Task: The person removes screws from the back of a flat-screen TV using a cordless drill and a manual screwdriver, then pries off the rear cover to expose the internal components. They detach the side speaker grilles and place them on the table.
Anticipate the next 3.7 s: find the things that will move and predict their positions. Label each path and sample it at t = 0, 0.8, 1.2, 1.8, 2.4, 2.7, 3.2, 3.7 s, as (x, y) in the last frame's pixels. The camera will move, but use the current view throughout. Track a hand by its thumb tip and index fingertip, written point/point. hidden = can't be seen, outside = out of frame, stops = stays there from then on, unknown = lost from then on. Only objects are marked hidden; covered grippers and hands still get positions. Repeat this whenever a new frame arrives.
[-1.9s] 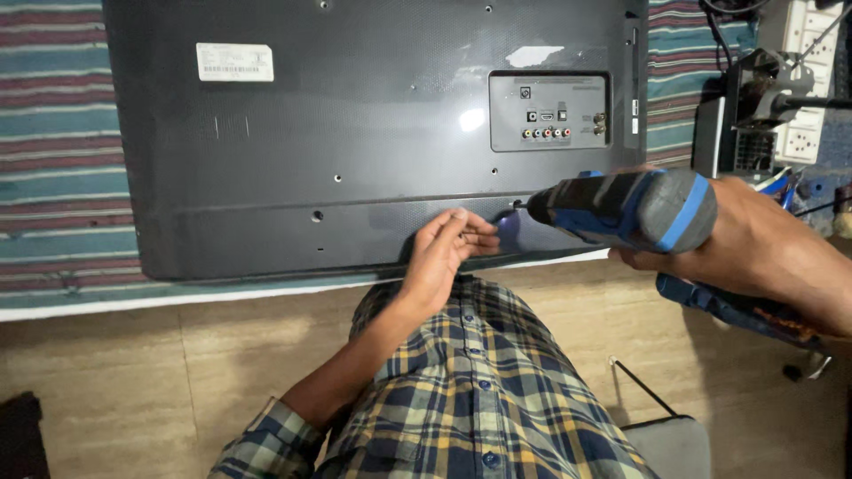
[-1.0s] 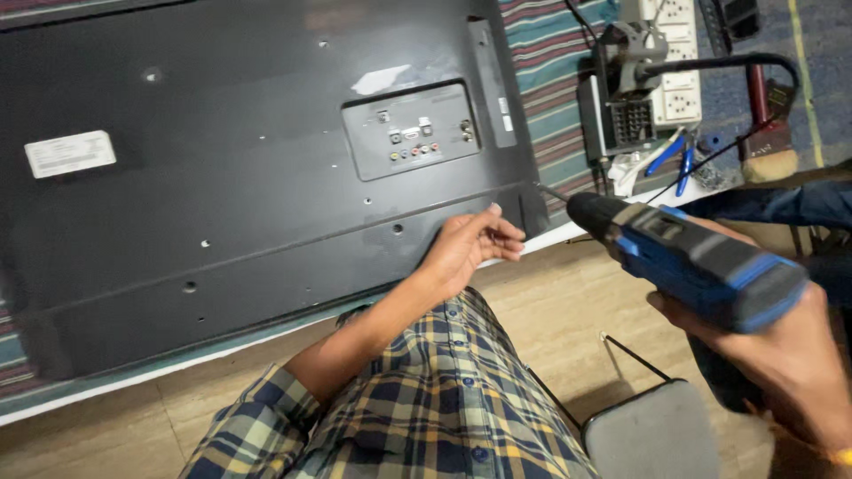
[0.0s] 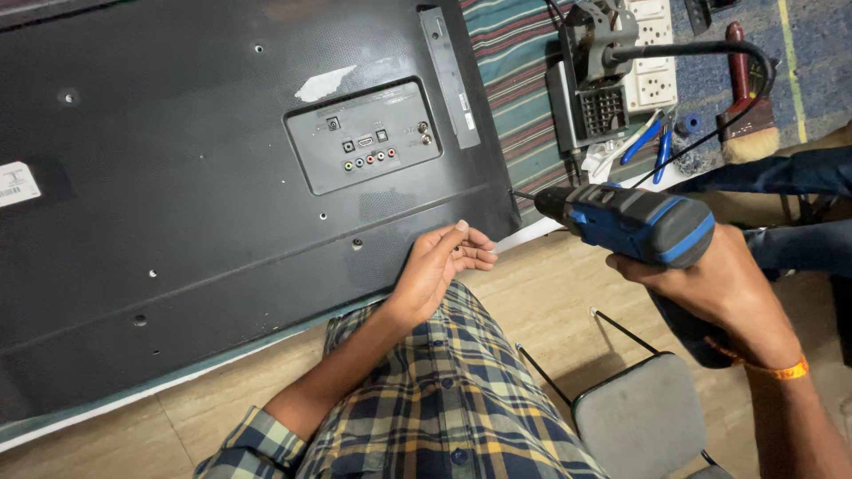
blue and black cordless drill: (632, 224) (645, 191) (652, 210) (535, 140) (531, 135) (509, 76) (526, 61) (586, 142)
left hand: (463, 224)/(485, 244) (464, 216)/(482, 221) (420, 138)/(452, 149) (403, 151)/(417, 140) (403, 151)/(419, 138) (412, 164)/(427, 152) (386, 163)/(406, 156) (315, 130)/(360, 124)
right hand: (616, 263)/(644, 229) (648, 247)/(665, 201) (623, 274)/(620, 221) (520, 195)/(525, 148) (523, 191)/(532, 147) (517, 144)/(500, 98) (559, 138)/(563, 86) (553, 206)/(553, 153)

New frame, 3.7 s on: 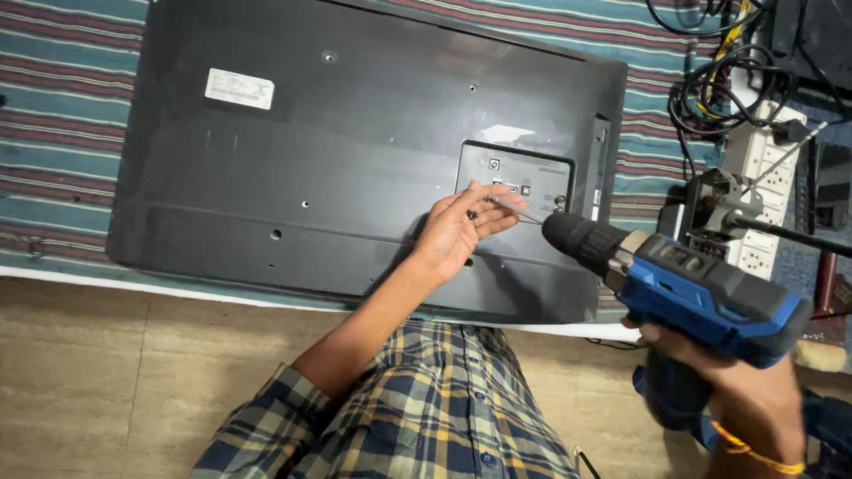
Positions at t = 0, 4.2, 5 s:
blue and black cordless drill: (695, 295) (400, 218) (392, 223)
left hand: (474, 181)/(506, 193) (422, 15)/outside (526, 51)/outside
right hand: (645, 332)/(658, 290) (432, 246)/(440, 228) (411, 252)/(415, 184)

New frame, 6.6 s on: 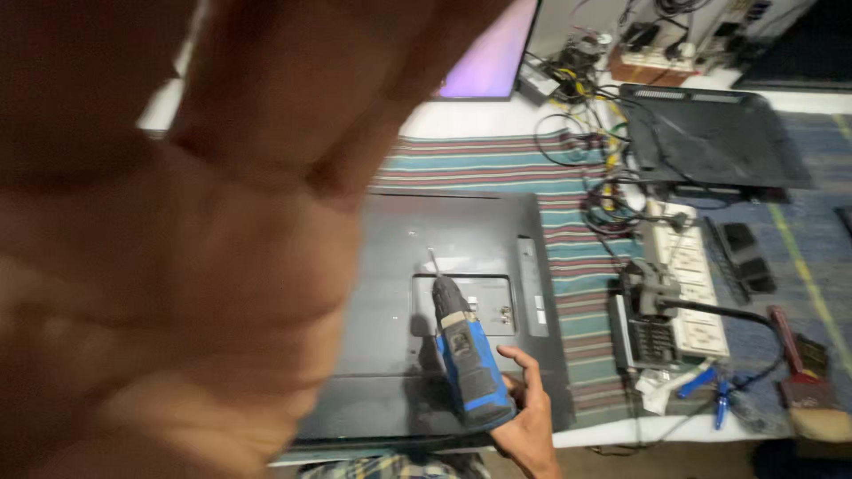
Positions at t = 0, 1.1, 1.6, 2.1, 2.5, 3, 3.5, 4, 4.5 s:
blue and black cordless drill: (471, 366) (633, 320) (626, 278) (616, 210) (603, 207) (495, 234) (123, 238) (53, 237) (33, 258)
left hand: (304, 183)/(339, 153) (555, 288)/(561, 288) (562, 288)/(557, 276) (579, 345)/(580, 341) (528, 317)/(535, 316) (341, 259)/(359, 249) (49, 346)/(45, 339) (175, 323)/(171, 296) (55, 341)/(38, 320)
right hand: (476, 399)/(506, 350) (609, 344)/(625, 338) (655, 300)/(618, 246) (622, 254)/(607, 206) (618, 248)/(612, 216) (500, 295)/(497, 245) (131, 275)/(112, 217) (88, 236)/(13, 214) (73, 259)/(28, 236)

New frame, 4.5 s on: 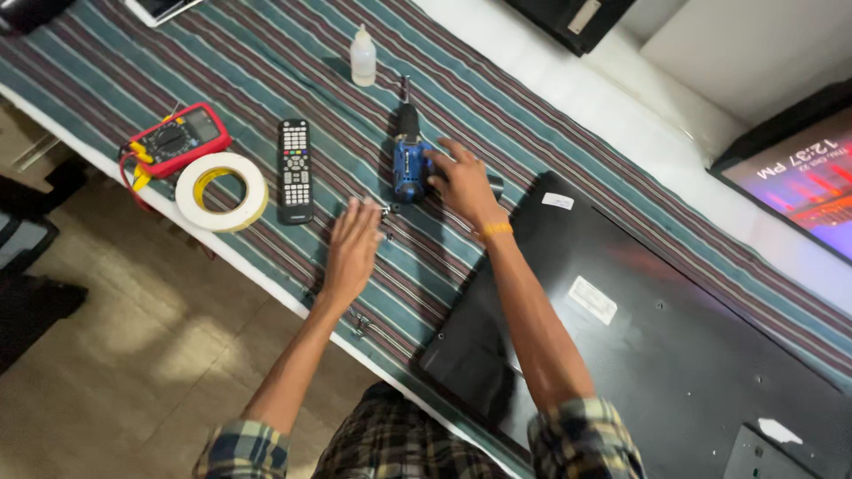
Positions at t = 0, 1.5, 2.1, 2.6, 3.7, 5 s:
white plastic tool with ring-shaped head: hidden (397, 469) outside outside outside hidden
left hand: (376, 234)/(373, 208) outside outside outside outside unknown
right hand: (433, 182)/(426, 147) outside (383, 473)/(384, 466) outside/(453, 476) (403, 466)/(419, 472) outside

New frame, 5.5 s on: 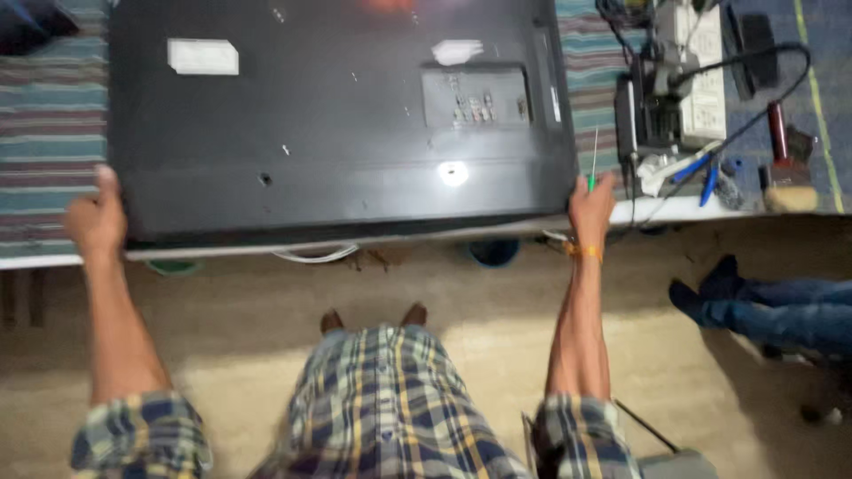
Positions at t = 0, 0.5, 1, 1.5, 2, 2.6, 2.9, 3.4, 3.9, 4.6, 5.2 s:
black flat-screen TV: (339, 93) (328, 113) stops
green-handled screwdriver: (592, 170) (600, 260) (525, 321) (530, 281) (528, 280) (521, 262) (527, 264) (518, 253) stops
left hand: (104, 153)/(112, 200) (148, 190)/(138, 195) (528, 233)/(547, 188) (511, 228)/(521, 199) (513, 225)/(529, 193) (511, 227)/(524, 199) (510, 228)/(529, 202) (511, 223)/(525, 210) (503, 224)/(518, 211) (520, 224)/(530, 210) (524, 223)/(524, 221)
right hand: (578, 172)/(596, 172) (576, 266)/(579, 264) (518, 326)/(522, 319) (523, 289)/(529, 276) (528, 289)/(526, 274) (520, 269)/(519, 248) (524, 277)/(523, 259) (520, 264)/(516, 243) stops

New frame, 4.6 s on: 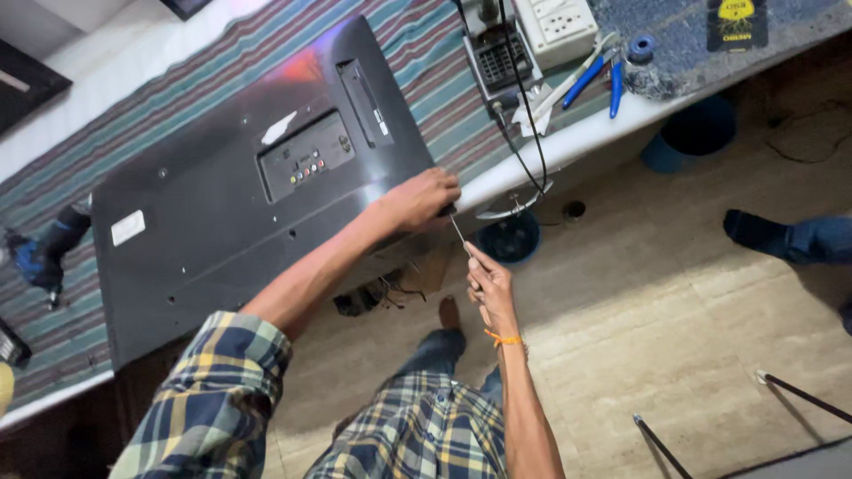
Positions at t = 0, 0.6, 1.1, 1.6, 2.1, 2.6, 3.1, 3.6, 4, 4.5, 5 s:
green-handled screwdriver: (465, 243) (464, 245) (455, 228) (455, 267) (448, 264) (444, 259) (454, 247) (453, 247) (454, 249) (452, 251) (444, 250)
left hand: (448, 220)/(452, 201) (457, 216)/(460, 213) (417, 143)/(409, 129) (400, 220)/(368, 171) (382, 257)/(351, 199) (380, 251)/(351, 196) (383, 246)/(354, 192) (381, 248)/(353, 192) (386, 248)/(357, 194) (386, 247)/(358, 191) (432, 235)/(443, 206)
right hand: (468, 260)/(463, 243) (468, 255)/(461, 239) (460, 247)/(455, 229) (461, 290)/(457, 271) (452, 286)/(451, 266) (451, 279)/(451, 260) (455, 270)/(451, 252) (455, 266)/(453, 250) (463, 268)/(456, 250) (450, 267)/(452, 250) (448, 271)/(446, 250)

